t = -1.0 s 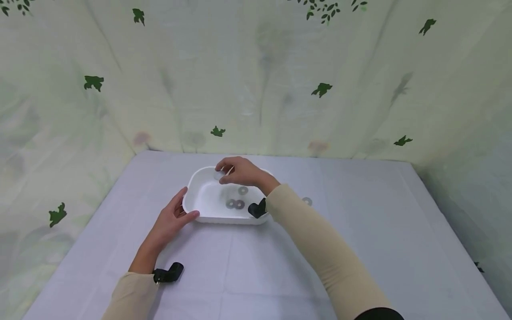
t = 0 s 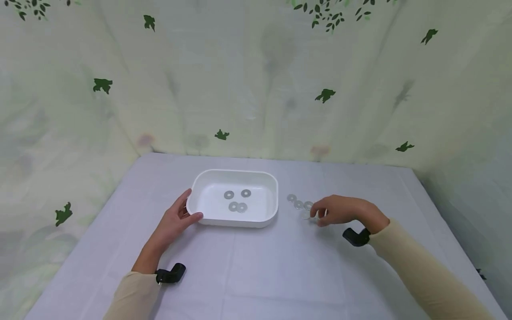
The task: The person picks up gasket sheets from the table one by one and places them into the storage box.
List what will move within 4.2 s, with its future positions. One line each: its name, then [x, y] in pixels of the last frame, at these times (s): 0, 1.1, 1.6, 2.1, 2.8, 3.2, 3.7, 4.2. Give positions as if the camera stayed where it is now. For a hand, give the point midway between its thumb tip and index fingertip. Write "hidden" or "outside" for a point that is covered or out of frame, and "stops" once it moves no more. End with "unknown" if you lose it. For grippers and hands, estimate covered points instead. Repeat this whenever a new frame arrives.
silver metal washer: [314, 219] [315, 215] [315, 217] [314, 216] [314, 203] [294, 165] [249, 171] hidden
right hand: [305, 219] [306, 216] [310, 219] [309, 218] [305, 204] [285, 168] [239, 173] unknown

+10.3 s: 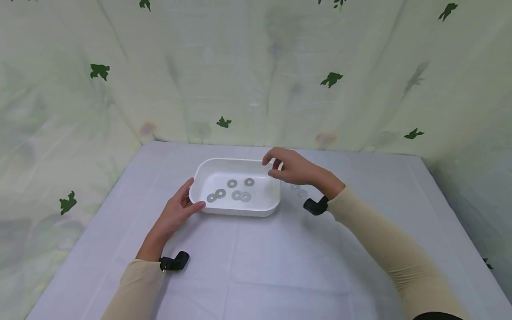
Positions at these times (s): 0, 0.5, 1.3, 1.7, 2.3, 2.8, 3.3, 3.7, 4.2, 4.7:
silver metal washer: [309, 203] [309, 203] [310, 203] [309, 203] [309, 204] [308, 191] [306, 174] [300, 166] [287, 161] [272, 161]
right hand: [258, 169] [296, 183] [302, 204] [303, 204] [300, 205] [300, 193] [297, 175] [291, 168] [279, 163] [263, 163]

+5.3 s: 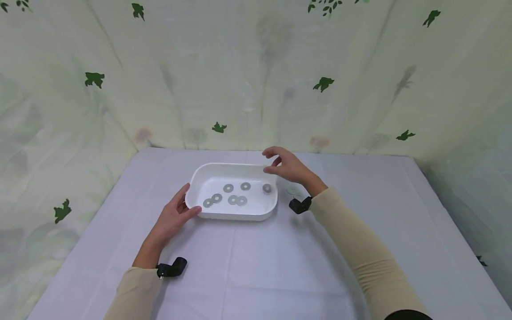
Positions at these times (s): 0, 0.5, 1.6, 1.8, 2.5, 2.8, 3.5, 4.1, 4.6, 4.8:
silver metal washer: [291, 189] [291, 189] [291, 189] [291, 189] [288, 189] [289, 189] [282, 161] [261, 176] [253, 180] [250, 183]
right hand: [256, 162] [267, 167] [284, 190] [284, 191] [281, 190] [281, 189] [274, 163] [253, 178] [244, 184] [243, 185]

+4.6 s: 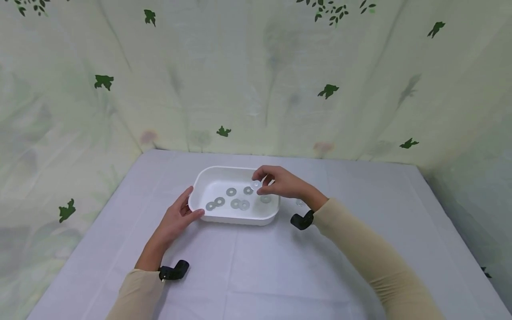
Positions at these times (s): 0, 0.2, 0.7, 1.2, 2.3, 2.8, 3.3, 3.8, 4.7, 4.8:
silver metal washer: [257, 184] [254, 186] [253, 187] [258, 201] stops
right hand: [248, 187] [247, 188] [246, 189] [247, 185] [302, 192] [300, 201] [294, 202] stops

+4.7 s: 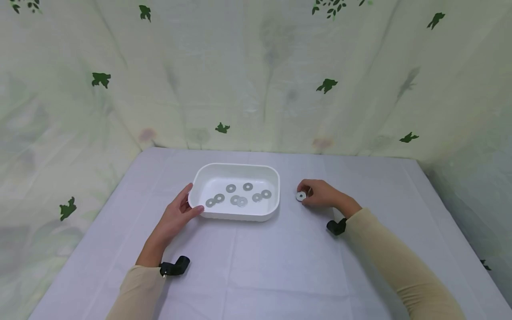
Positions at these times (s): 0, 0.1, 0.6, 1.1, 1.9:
silver metal washer: [301, 196] [300, 194] [296, 180] [287, 178] hidden
right hand: [293, 197] [292, 195] [288, 182] [279, 181] unknown

